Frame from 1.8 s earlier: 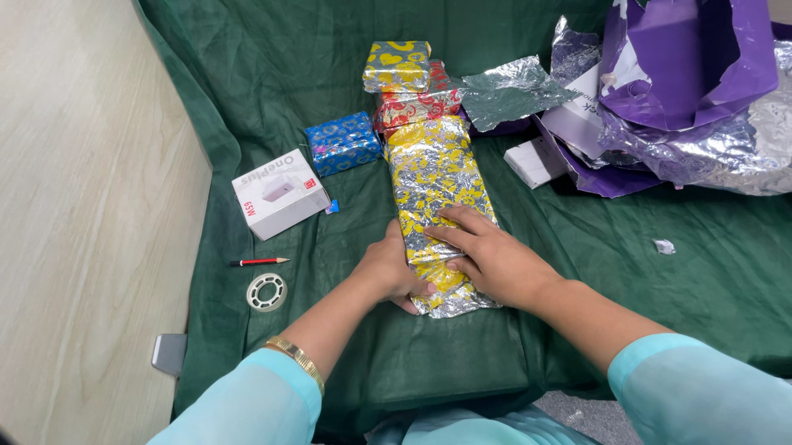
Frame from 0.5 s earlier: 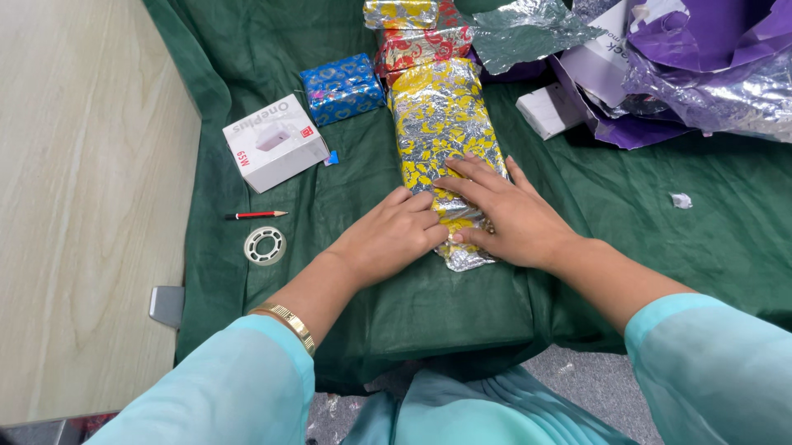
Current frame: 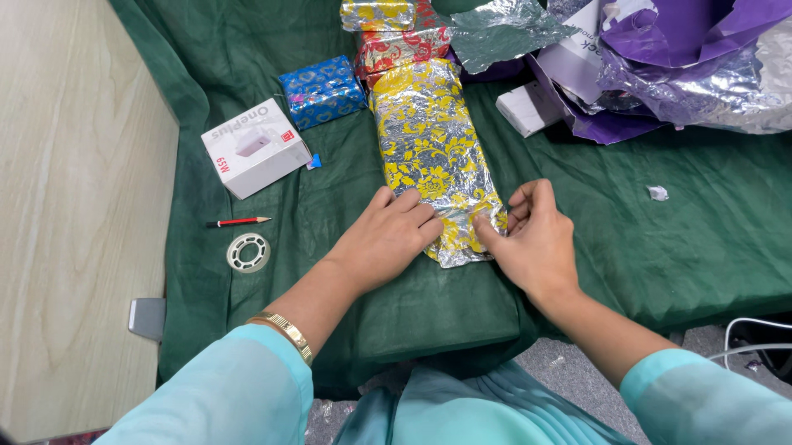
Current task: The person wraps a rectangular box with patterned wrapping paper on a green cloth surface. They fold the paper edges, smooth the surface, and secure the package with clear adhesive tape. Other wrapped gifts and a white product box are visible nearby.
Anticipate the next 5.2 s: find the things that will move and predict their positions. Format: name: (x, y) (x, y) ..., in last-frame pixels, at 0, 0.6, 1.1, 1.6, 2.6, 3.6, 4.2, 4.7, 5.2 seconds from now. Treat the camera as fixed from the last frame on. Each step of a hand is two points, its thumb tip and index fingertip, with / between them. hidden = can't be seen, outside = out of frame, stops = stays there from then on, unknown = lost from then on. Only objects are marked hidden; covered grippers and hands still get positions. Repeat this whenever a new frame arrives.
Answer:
long box in yellow and silver floral wrapping paper: (436, 161) (433, 158) (431, 158) (428, 153) (416, 146) (416, 144) (411, 144) (416, 147) (425, 150)
left hand: (421, 237)/(427, 233) (429, 233)/(431, 228) (420, 240)/(423, 235) (445, 276)/(425, 242) (421, 228)/(411, 218) (410, 189)/(403, 187) (408, 202)/(349, 143) (406, 206)/(357, 153) (327, 135)/(332, 132)
right hand: (478, 217)/(518, 205) (482, 242)/(487, 210) (486, 255)/(471, 221) (474, 247)/(466, 229) (458, 205)/(462, 195) (451, 191)/(458, 182) (445, 197)/(458, 178) (408, 197)/(408, 199) (407, 208)/(411, 197)

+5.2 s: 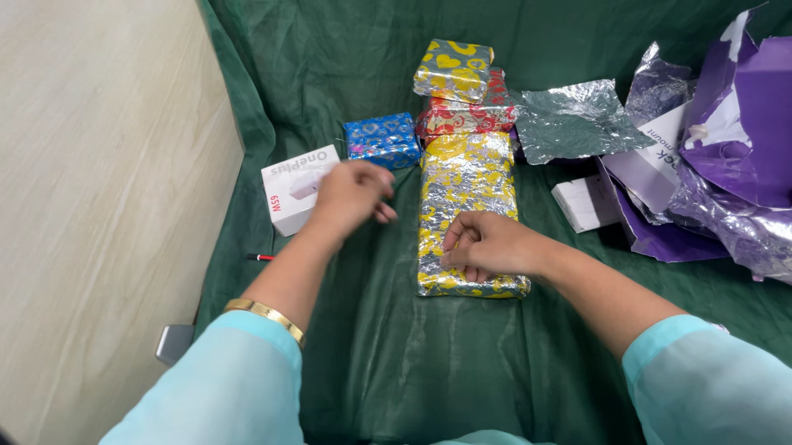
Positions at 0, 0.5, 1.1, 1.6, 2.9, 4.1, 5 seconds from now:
strip of clear tape: hidden hidden hidden hidden (457, 211) (459, 195) (434, 206)
left hand: (383, 183)/(388, 181) (321, 188)/(317, 177) (325, 174)/(322, 171) (331, 167)/(321, 167) (412, 184)/(437, 193) (412, 179)/(419, 191) (391, 195)/(400, 203)
right hand: (444, 263)/(449, 252) (450, 278)/(452, 252) (449, 277)/(452, 252) (450, 277)/(451, 250) (465, 220)/(454, 215) (474, 197)/(452, 231) (470, 210)/(464, 229)

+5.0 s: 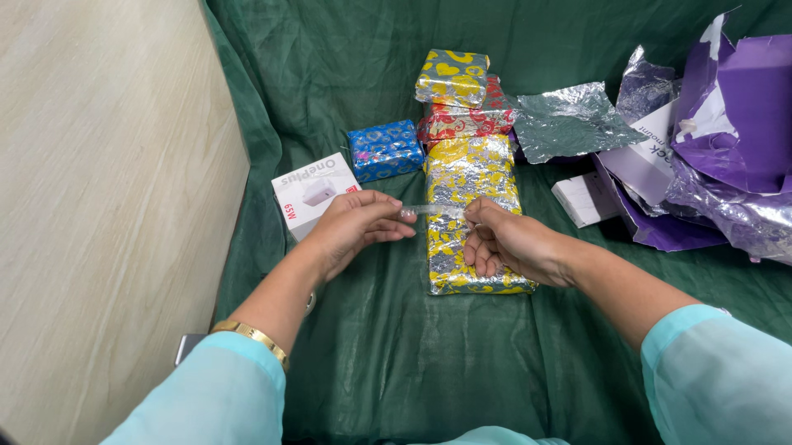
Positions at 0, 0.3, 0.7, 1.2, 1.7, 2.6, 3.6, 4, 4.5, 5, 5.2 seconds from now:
strip of clear tape: (436, 210) (447, 213) (456, 208) (464, 213) (466, 212) (468, 214) (468, 274) stops
left hand: (392, 201)/(401, 209) (420, 197)/(402, 213) (435, 188)/(410, 189) (463, 209)/(439, 204) (445, 238)/(417, 204) (465, 268)/(417, 219) (456, 261)/(436, 250) (457, 259)/(434, 248) (459, 259)/(430, 244) (457, 260)/(426, 239) (457, 262)/(424, 238)
right hand: (471, 213)/(466, 232) (469, 214)/(467, 233) (476, 203)/(464, 232) (481, 196)/(454, 207) (482, 194)/(454, 207) (483, 196)/(454, 210) (461, 282)/(453, 252) (463, 271)/(463, 245) (463, 272)/(462, 231) (464, 266)/(460, 222) (461, 267)/(462, 216)

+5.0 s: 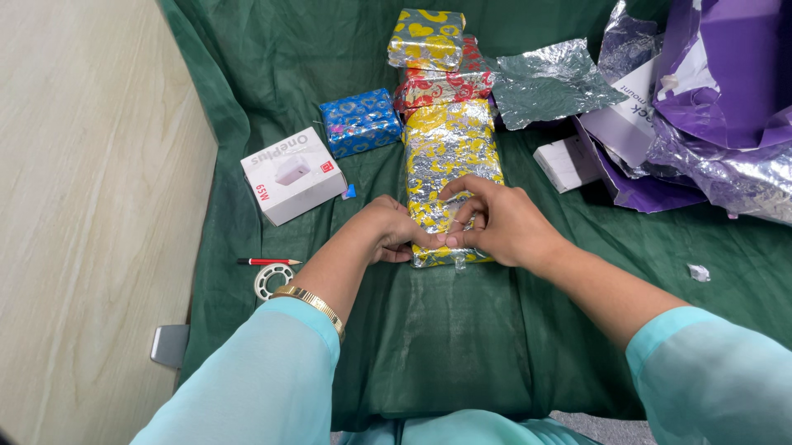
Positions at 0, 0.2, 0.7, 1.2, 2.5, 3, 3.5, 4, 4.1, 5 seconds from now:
long box in yellow and silver floral wrapping paper: (455, 182) (456, 183) (458, 184) (458, 186) (456, 186) (457, 188) (461, 199) stops
white OnePlus charger box: (293, 176) (293, 176) (293, 176) (293, 176) (293, 176) (293, 176) (289, 179) (279, 154) (275, 141) (358, 140)
left hand: (445, 241)/(413, 222) (445, 243)/(411, 220) (448, 243)/(413, 221) (449, 248)/(424, 239) (446, 247)/(424, 244) (411, 206)/(402, 220) (305, 185)/(243, 195) (295, 161)/(273, 165) (297, 155)/(274, 153) (344, 146)/(345, 142)
right hand: (451, 246)/(446, 202) (448, 247)/(448, 196) (453, 242)/(453, 189) (451, 230)/(464, 188) (438, 275)/(430, 226) (419, 260)/(434, 214) (411, 197)/(427, 199) (394, 193)/(393, 182) (392, 192)/(392, 179) (450, 107)/(445, 101)

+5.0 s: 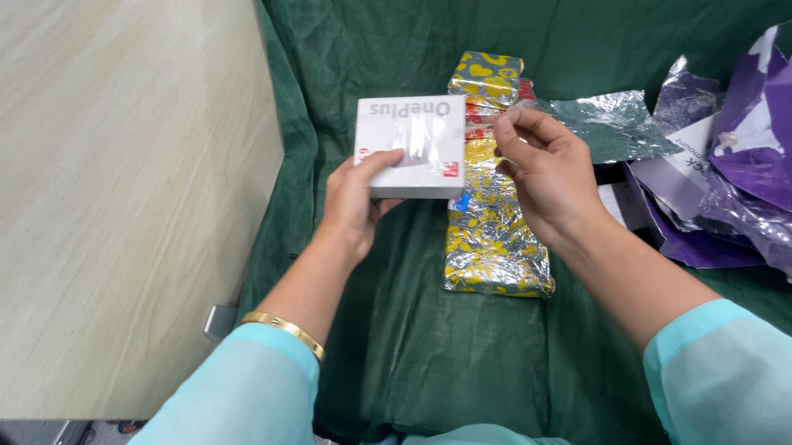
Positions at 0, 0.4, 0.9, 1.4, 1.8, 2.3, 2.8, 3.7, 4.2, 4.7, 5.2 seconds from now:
white OnePlus charger box: (410, 146) (399, 165) (353, 201) stops
strip of clear tape: (488, 122) (504, 160) (519, 165) (562, 179) (598, 159) (619, 158) (635, 156) (604, 165) (586, 184) (573, 221) (548, 198)
left hand: (393, 153)/(393, 151) (362, 163)/(374, 163) (405, 152)/(397, 157) (536, 159)/(529, 173) (577, 174)/(576, 175) (578, 202)/(600, 176) (555, 196)/(569, 170) (588, 161)/(590, 151) (569, 175)/(553, 189) (546, 209)/(543, 204) (544, 198)/(532, 196)
right hand: (497, 125)/(493, 119) (530, 147)/(523, 147) (550, 146)/(545, 146) (593, 155)/(591, 157) (620, 148)/(619, 149) (650, 133)/(646, 136) (675, 124)/(674, 125) (646, 161)/(640, 160) (643, 175)/(632, 169) (596, 190)/(579, 198) (562, 198)/(561, 200)

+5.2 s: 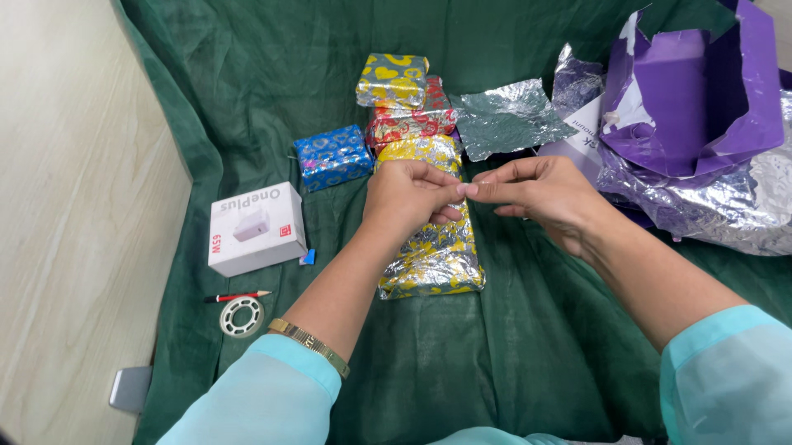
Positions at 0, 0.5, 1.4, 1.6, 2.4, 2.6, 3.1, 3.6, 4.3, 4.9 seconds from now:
strip of clear tape: (469, 189) (453, 203) (442, 254) (442, 255) (455, 241) (457, 241) (457, 244) hidden hidden hidden
left hand: (465, 190)/(454, 189) (431, 202)/(412, 192) (436, 260)/(404, 215) (437, 262)/(405, 224) (447, 275)/(388, 205) (448, 275)/(389, 205) (449, 274)/(390, 203) (446, 274)/(391, 200) (440, 273)/(399, 221) (446, 258)/(411, 225)
right hand: (480, 188)/(480, 189) (484, 192)/(494, 172) (447, 264)/(450, 218) (445, 266)/(451, 217) (477, 234)/(477, 223) (478, 238)/(478, 233) (472, 239)/(478, 239) (510, 226)/(493, 230) (474, 237)/(480, 232) (484, 243)/(479, 220)

